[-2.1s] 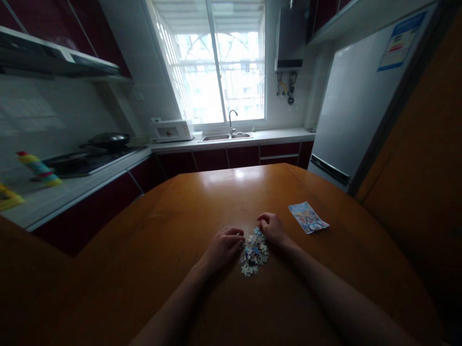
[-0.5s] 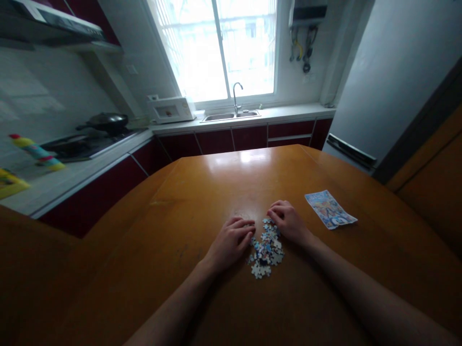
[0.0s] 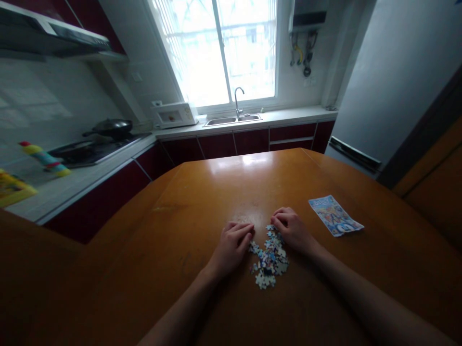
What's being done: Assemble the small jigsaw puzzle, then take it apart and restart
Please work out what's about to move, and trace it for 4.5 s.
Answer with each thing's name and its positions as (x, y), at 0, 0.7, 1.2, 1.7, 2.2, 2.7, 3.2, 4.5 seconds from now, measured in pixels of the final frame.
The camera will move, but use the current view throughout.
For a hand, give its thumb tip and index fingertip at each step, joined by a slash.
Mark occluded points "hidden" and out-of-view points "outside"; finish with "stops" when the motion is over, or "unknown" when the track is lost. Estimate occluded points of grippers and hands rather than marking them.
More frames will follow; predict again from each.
left hand: (251, 234)/(256, 227) (255, 251)/(256, 241) (251, 242)/(256, 239) (247, 237)/(247, 239) (254, 244)/(254, 246) (241, 231)/(248, 227) (253, 242)/(255, 242) (248, 249)/(245, 254)
right hand: (272, 218)/(271, 227) (272, 218)/(272, 228) (272, 219)/(272, 227) (272, 219)/(272, 227) (272, 217)/(272, 228) (275, 215)/(272, 220) (282, 214)/(277, 214) (283, 217)/(277, 216)

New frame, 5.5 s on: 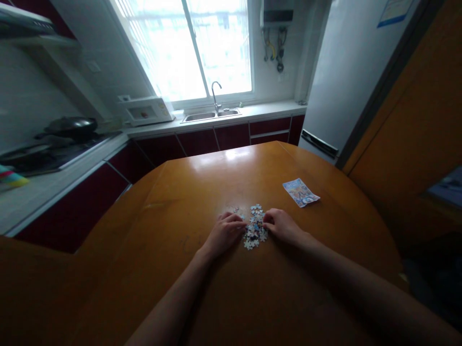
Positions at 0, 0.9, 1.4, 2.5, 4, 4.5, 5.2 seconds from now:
left hand: (247, 229)/(250, 228) (253, 240)/(260, 234) (257, 244)/(263, 237) (257, 238)/(260, 237) (250, 227)/(251, 230) (245, 249)/(247, 245) (245, 250)/(243, 246)
right hand: (263, 225)/(264, 227) (271, 229)/(267, 230) (277, 228)/(275, 229) (277, 228)/(274, 230) (270, 237)/(266, 237) (272, 240)/(273, 246) (255, 246)/(257, 250)

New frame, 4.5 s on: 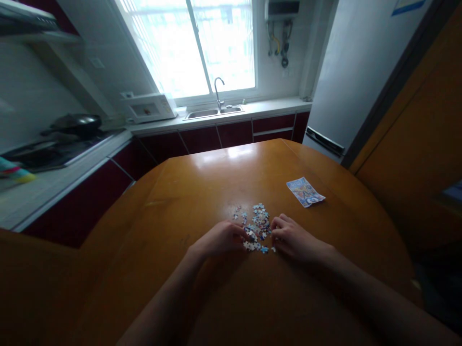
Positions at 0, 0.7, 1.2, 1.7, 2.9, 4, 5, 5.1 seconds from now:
blue and white jigsaw piece: hidden (251, 246) (257, 261) stops
left hand: (247, 250)/(250, 246) (247, 251)/(245, 247) (250, 248)/(248, 250) (250, 248)/(251, 251) (242, 231)/(244, 232) (232, 244)/(226, 245) (228, 218)/(223, 225) (228, 220)/(222, 226)
right hand: (275, 241)/(276, 247) (257, 246)/(259, 251) (260, 242)/(259, 247) (257, 244)/(258, 248) (273, 224)/(268, 224) (281, 234)/(282, 238) (268, 221)/(261, 220) (267, 222)/(261, 222)

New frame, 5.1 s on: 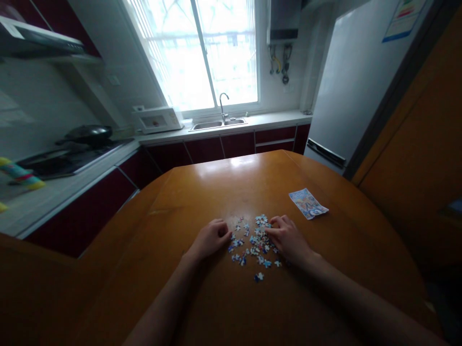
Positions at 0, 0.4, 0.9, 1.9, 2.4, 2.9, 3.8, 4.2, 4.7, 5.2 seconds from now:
pile of small jigsaw pieces: (257, 241) (259, 241) (260, 242) (260, 241) (267, 241) (260, 241) (267, 241) stops
left hand: (231, 231)/(224, 237) (229, 223)/(226, 232) (228, 222)/(226, 231) (230, 224)/(228, 232) (253, 243)/(261, 236) (250, 246)/(257, 231) (254, 246)/(259, 234) (256, 251)/(261, 233) (257, 249)/(263, 237) (253, 245)/(259, 231)
right hand: (269, 234)/(264, 234) (274, 230)/(272, 232) (274, 218)/(274, 222) (271, 219)/(271, 223) (279, 217)/(273, 220) (258, 251)/(255, 225) (284, 219)/(274, 217) (279, 223)/(274, 227) (277, 228)/(266, 233) (268, 233)/(258, 233)

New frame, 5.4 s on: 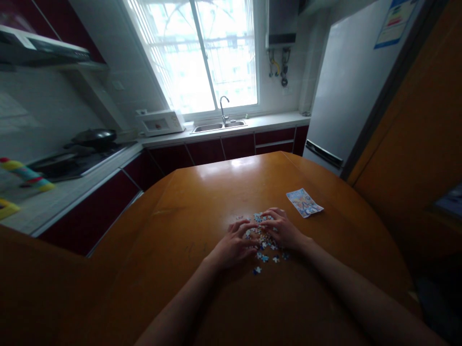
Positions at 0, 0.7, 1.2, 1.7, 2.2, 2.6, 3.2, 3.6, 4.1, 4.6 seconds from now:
left hand: (255, 251)/(260, 245) (253, 245)/(259, 241) (255, 258)/(250, 254) (255, 248)/(258, 247) (257, 247)/(258, 248) (226, 224)/(225, 230) (241, 236)/(236, 237) (232, 221)/(233, 225) (245, 236)/(248, 231) (247, 235)/(247, 232)
right hand: (264, 229)/(258, 226) (260, 238)/(255, 238) (259, 235)/(255, 237) (258, 232)/(257, 235) (256, 230)/(257, 233) (282, 210)/(282, 213) (281, 211)/(281, 211) (291, 205)/(285, 203) (286, 207)/(280, 207) (283, 209)/(277, 208)

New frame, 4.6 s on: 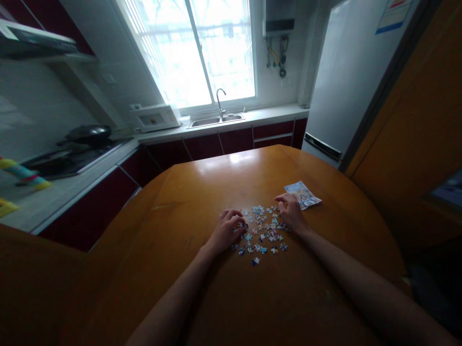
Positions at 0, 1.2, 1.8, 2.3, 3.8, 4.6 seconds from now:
left hand: (245, 228)/(245, 225) (228, 214)/(228, 215) (230, 228)/(229, 226) (224, 219)/(228, 212) (251, 215)/(252, 205) (232, 256)/(240, 236)
right hand: (281, 201)/(275, 201) (281, 202)/(276, 202) (284, 200)/(278, 201) (284, 200)/(275, 200) (277, 200)/(276, 208) (266, 229)/(263, 216)

